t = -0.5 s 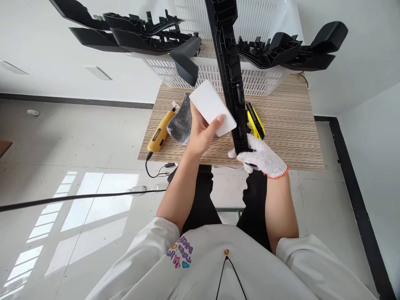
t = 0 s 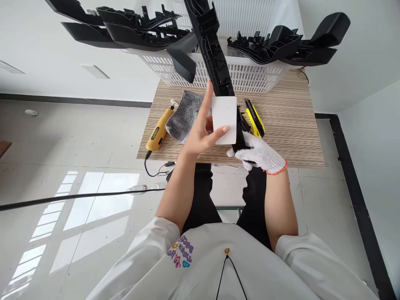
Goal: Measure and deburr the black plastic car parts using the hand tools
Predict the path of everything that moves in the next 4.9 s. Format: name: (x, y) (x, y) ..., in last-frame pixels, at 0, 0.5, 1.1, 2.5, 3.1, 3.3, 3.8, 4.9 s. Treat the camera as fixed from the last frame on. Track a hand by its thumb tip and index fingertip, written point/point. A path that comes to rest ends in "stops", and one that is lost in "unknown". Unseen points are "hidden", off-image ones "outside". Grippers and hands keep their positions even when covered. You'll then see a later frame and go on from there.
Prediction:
long black plastic car trim part: (214, 57) (226, 57) (230, 57) (238, 56) (221, 56) (226, 56) (241, 56) (242, 56)
white and green sanding sponge: (224, 119) (225, 113) (225, 112) (232, 115) (220, 106) (226, 110) (231, 124) (233, 116)
left hand: (229, 133)/(208, 81) (231, 124)/(217, 89) (226, 117)/(214, 95) (232, 120)/(223, 111) (222, 111)/(213, 109) (226, 113)/(215, 112) (229, 128)/(225, 122) (231, 123)/(214, 99)
right hand: (233, 154)/(226, 139) (234, 151)/(231, 140) (231, 151)/(229, 139) (231, 148)/(229, 136) (229, 152)/(228, 141) (230, 149)/(229, 140) (234, 144)/(233, 136) (232, 141)/(233, 136)

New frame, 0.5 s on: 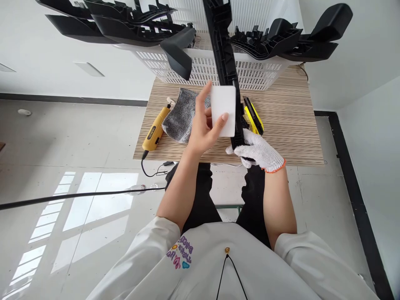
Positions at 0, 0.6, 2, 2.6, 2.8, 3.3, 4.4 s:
long black plastic car trim part: (224, 52) (228, 52) (236, 51) (218, 51) (223, 51) (239, 51) (240, 51)
white and green sanding sponge: (223, 111) (223, 110) (231, 113) (217, 103) (224, 108) (229, 122) (231, 114)
left hand: (229, 123)/(214, 86) (224, 115)/(211, 93) (230, 118)/(221, 109) (220, 108)/(210, 107) (224, 110)/(213, 110) (228, 126)/(223, 120) (229, 121)/(211, 97)
right hand: (232, 150)/(229, 138) (230, 150)/(227, 137) (230, 146)/(227, 135) (228, 151)/(226, 139) (228, 148)/(227, 139) (232, 143)/(232, 135) (231, 140)/(232, 135)

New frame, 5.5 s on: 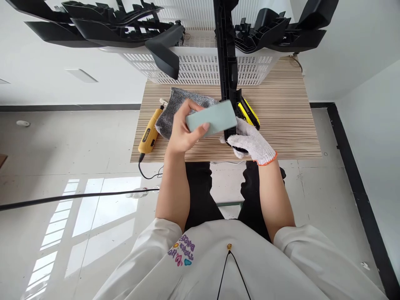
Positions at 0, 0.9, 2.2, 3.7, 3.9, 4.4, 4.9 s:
long black plastic car trim part: (227, 48) (217, 49) (215, 48) (231, 59) stops
white and green sanding sponge: (211, 119) (203, 92) (211, 146) (232, 168) (238, 166) (233, 159) (234, 158)
left hand: (209, 126)/(200, 114) (203, 110)/(195, 101) (207, 156)/(211, 146) (231, 176)/(241, 169) (235, 177)/(245, 170) (232, 172)/(243, 165) (233, 173)/(245, 166)
right hand: (226, 139)/(223, 127) (224, 143)/(220, 131) (218, 143)/(216, 135) (229, 114)/(212, 115) (229, 114)/(214, 115) (229, 115)/(216, 115) (229, 116)/(218, 112)

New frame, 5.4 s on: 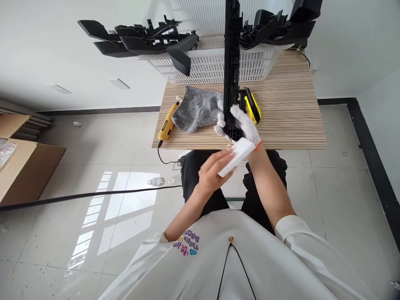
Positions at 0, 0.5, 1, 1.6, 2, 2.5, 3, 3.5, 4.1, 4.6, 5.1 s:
long black plastic car trim part: (232, 55) (231, 55) (232, 55) (231, 53) (231, 53) (232, 56) (232, 55) (232, 54) (232, 52) (219, 72) (232, 45)
white and green sanding sponge: (237, 157) (218, 141) (233, 142) (226, 138) (221, 135) (238, 155) (229, 143) (220, 134) (234, 162) (204, 140) (225, 123)
left hand: (232, 162)/(232, 152) (208, 140)/(213, 150) (227, 140)/(227, 153) (222, 139)/(222, 151) (220, 137)/(219, 150) (234, 149)/(224, 159) (227, 149)/(209, 157) (224, 144)/(212, 159) (229, 155)/(219, 167) (196, 141)/(203, 153) (221, 120)/(220, 126)

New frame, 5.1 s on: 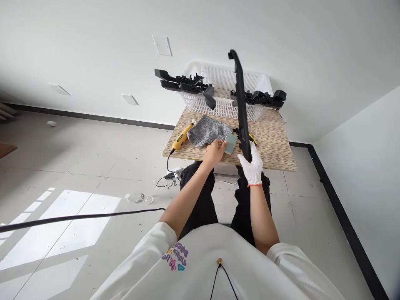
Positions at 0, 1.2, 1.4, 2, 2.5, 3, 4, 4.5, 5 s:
long black plastic car trim part: (241, 102) (233, 113) (233, 113) stops
grey cloth: (207, 131) (208, 131) (212, 136) (216, 134) stops
yellow corded rotary tool: (182, 137) (182, 137) (180, 137) (176, 137) (215, 138) (214, 141) (214, 139) (213, 136) (207, 138)
left hand: (226, 141)/(223, 146) (200, 133)/(202, 133) (203, 121)/(206, 121) (183, 142)/(181, 140) (216, 146)/(215, 136) (216, 144)/(212, 140) (215, 141)/(212, 137) (214, 140)/(211, 135) (208, 151)/(210, 142)
right hand: (239, 154)/(249, 141) (236, 151)/(243, 148) stops

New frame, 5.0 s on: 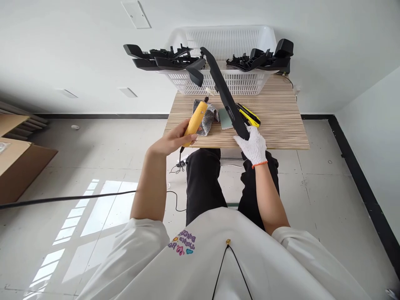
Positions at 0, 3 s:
yellow corded rotary tool: (196, 122) (179, 127)

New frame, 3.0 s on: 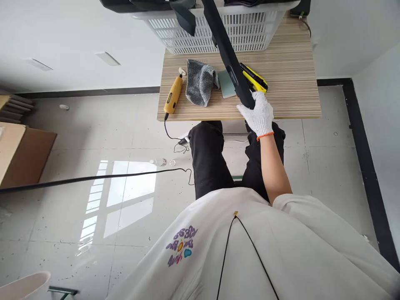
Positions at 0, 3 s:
long black plastic car trim part: (223, 40) (227, 51)

